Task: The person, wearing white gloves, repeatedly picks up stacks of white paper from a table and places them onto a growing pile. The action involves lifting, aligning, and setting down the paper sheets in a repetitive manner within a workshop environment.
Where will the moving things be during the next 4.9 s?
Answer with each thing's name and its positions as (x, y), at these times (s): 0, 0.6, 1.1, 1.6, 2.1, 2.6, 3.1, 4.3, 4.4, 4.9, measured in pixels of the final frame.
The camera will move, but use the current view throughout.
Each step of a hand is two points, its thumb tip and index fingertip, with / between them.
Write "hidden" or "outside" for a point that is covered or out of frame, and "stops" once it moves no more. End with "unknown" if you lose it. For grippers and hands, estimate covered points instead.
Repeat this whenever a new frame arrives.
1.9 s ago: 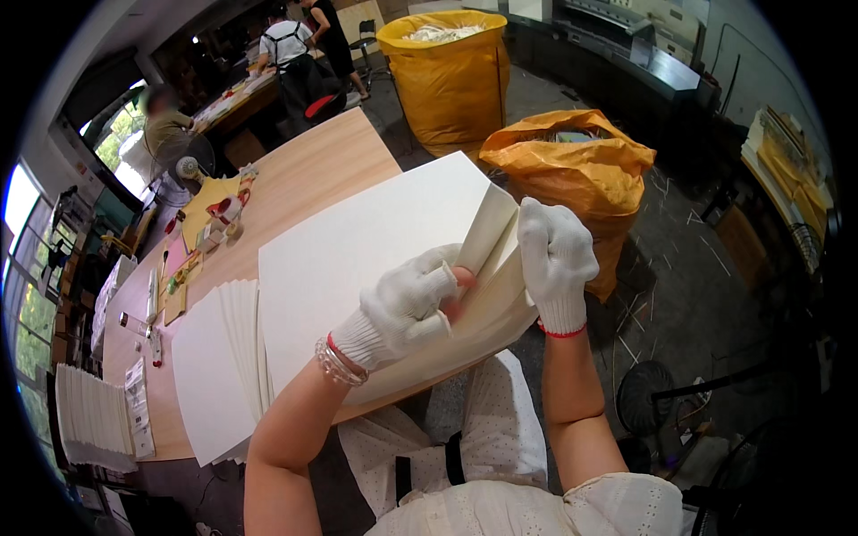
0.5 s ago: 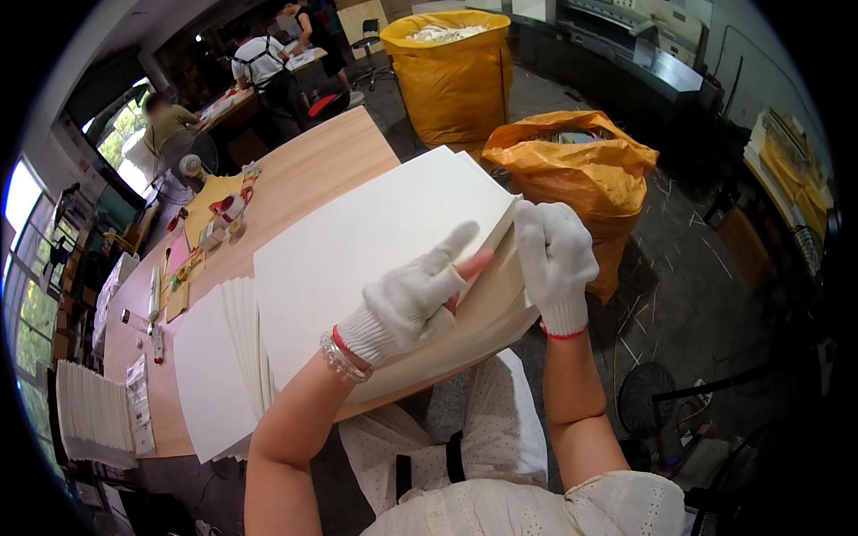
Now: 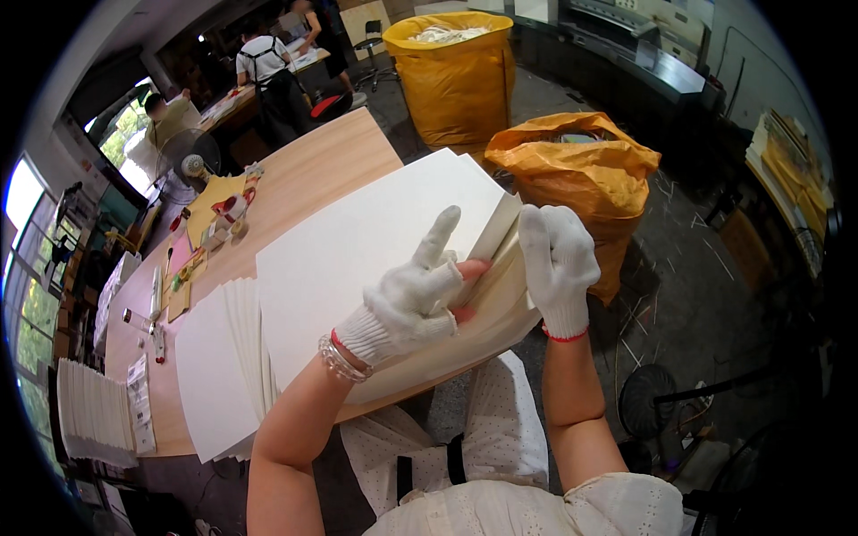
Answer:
left hand: (447, 307)/(480, 270) (450, 305)/(481, 265) (464, 319)/(474, 271) (463, 308)/(468, 284) (452, 309)/(479, 280) (452, 308)/(482, 277) (460, 315)/(478, 283) (456, 304)/(486, 273) (458, 303)/(491, 268) (493, 272)/(472, 233)
right hand: (523, 217)/(528, 230) (527, 216)/(531, 238) (527, 219)/(528, 226) (533, 220)/(536, 240) (529, 216)/(539, 246) (529, 217)/(537, 246) (531, 215)/(536, 244) (548, 231)/(548, 258) (550, 236)/(550, 261) (557, 262)/(564, 276)

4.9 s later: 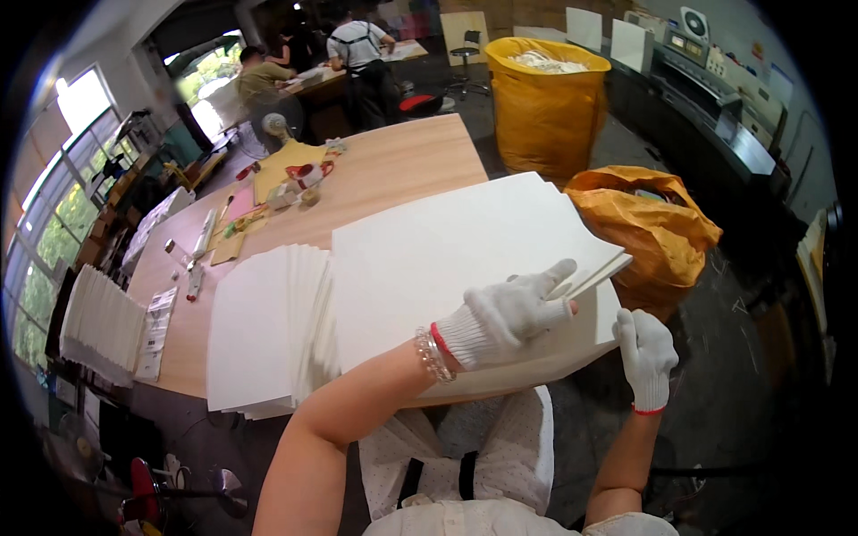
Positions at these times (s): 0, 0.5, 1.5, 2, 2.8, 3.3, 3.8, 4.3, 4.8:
batch of white paper sheets: (463, 268) (480, 270) stops
left hand: (574, 307)/(556, 267) (532, 320)/(545, 305) (519, 329)/(553, 316) (516, 333)/(556, 315) (529, 348)/(553, 314) (531, 332)/(552, 310) (524, 329)/(555, 309) (529, 337)/(561, 309) (531, 340)/(555, 315)
right hand: (624, 311)/(625, 326) (615, 269)/(615, 270) (613, 274)/(617, 273) (624, 270)/(619, 280) (620, 271)/(614, 286) (622, 279)/(618, 300) stops

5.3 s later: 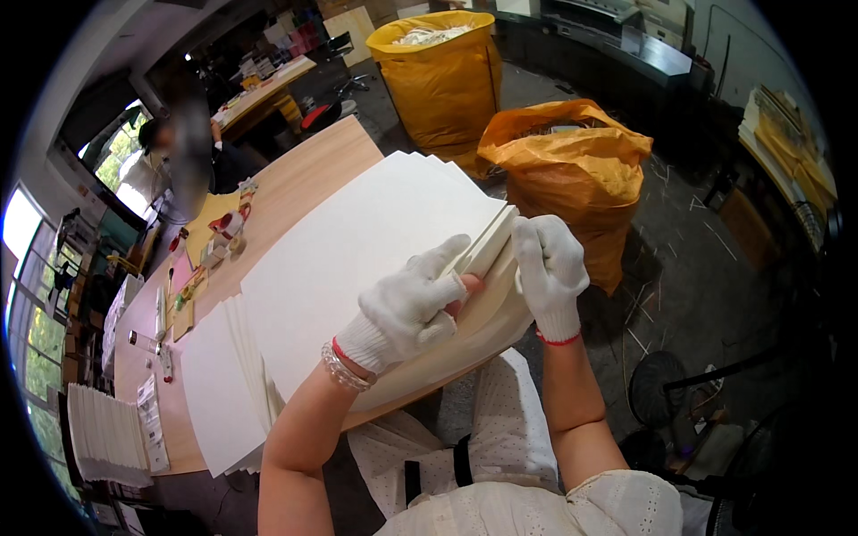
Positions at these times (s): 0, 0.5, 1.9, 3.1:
left hand: (446, 316)/(469, 290) (461, 326)/(468, 291) (445, 303)/(475, 284) (457, 317)/(471, 288)

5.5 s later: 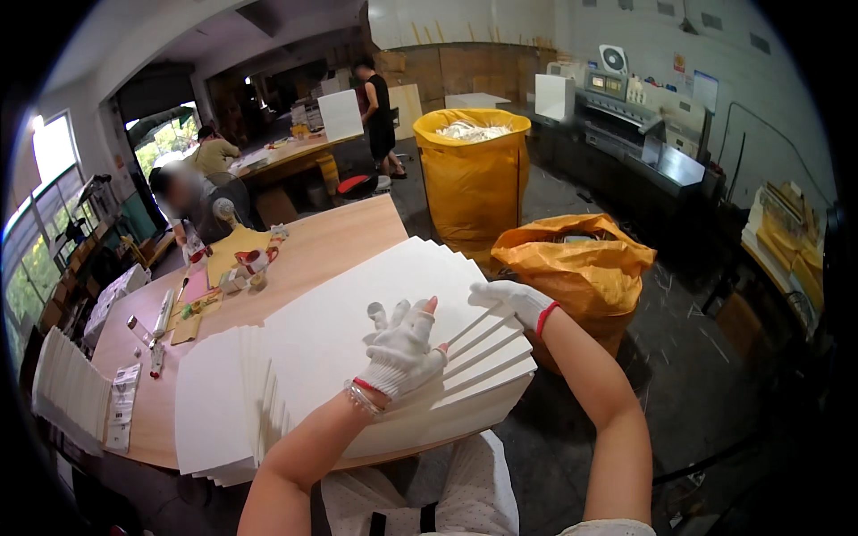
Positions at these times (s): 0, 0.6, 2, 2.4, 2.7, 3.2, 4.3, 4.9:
batch of white paper sheets: (378, 328) (391, 296) (222, 398) (223, 389) stops
left hand: (447, 350)/(434, 305) (308, 367)/(312, 347) (225, 433)/(227, 433) (253, 458)/(214, 446) (411, 412)/(419, 391) (444, 390)/(448, 383) (436, 388)/(458, 336) (447, 402)/(452, 368)
right hand: (489, 281)/(482, 301) (513, 293)/(501, 275) (505, 278)/(505, 290) (512, 282)/(503, 288) (557, 309)/(545, 303) (517, 349)/(536, 365) (506, 315)/(509, 335) (515, 324)/(514, 316)

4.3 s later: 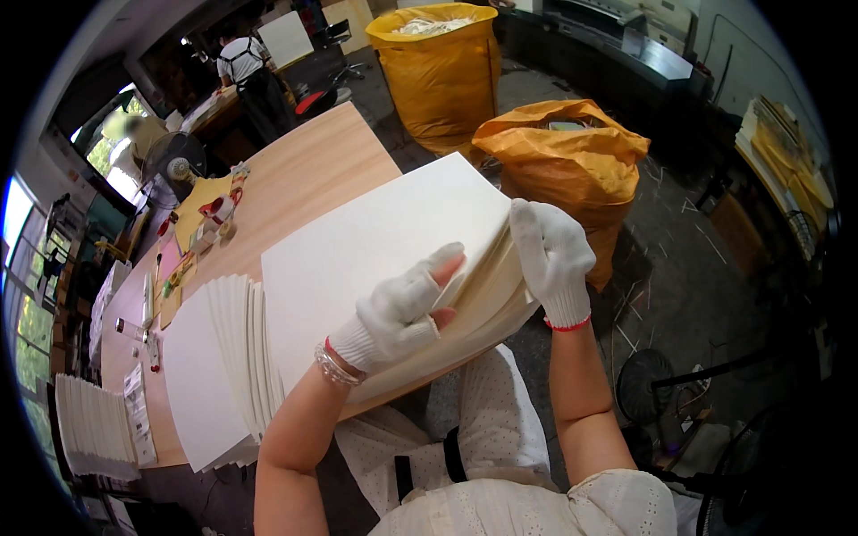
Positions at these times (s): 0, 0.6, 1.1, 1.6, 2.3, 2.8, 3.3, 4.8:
left hand: (438, 313)/(454, 244) (454, 328)/(452, 285) (450, 321)/(462, 286) (441, 319)/(463, 287) (441, 309)/(463, 287) (452, 313)/(459, 274) (453, 320)/(462, 280) (449, 318)/(467, 276)
right hand: (513, 208)/(519, 233) (523, 218)/(521, 208) (518, 222)/(516, 197) (514, 223)/(512, 199) (516, 222)/(518, 214) (514, 218)/(517, 210) (512, 218)/(516, 208) (517, 214)/(523, 236)

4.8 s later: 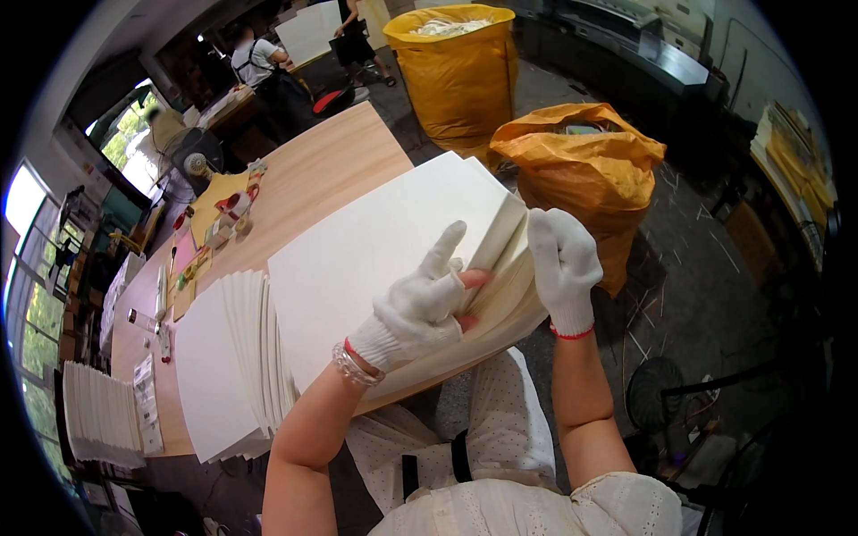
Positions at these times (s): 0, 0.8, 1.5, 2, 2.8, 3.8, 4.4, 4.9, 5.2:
left hand: (463, 319)/(482, 278) (457, 311)/(476, 281) (457, 312)/(484, 288) (461, 310)/(481, 289) (457, 308)/(487, 287) (469, 315)/(485, 287) (469, 319)/(484, 286) (464, 314)/(480, 298) (473, 321)/(479, 297)

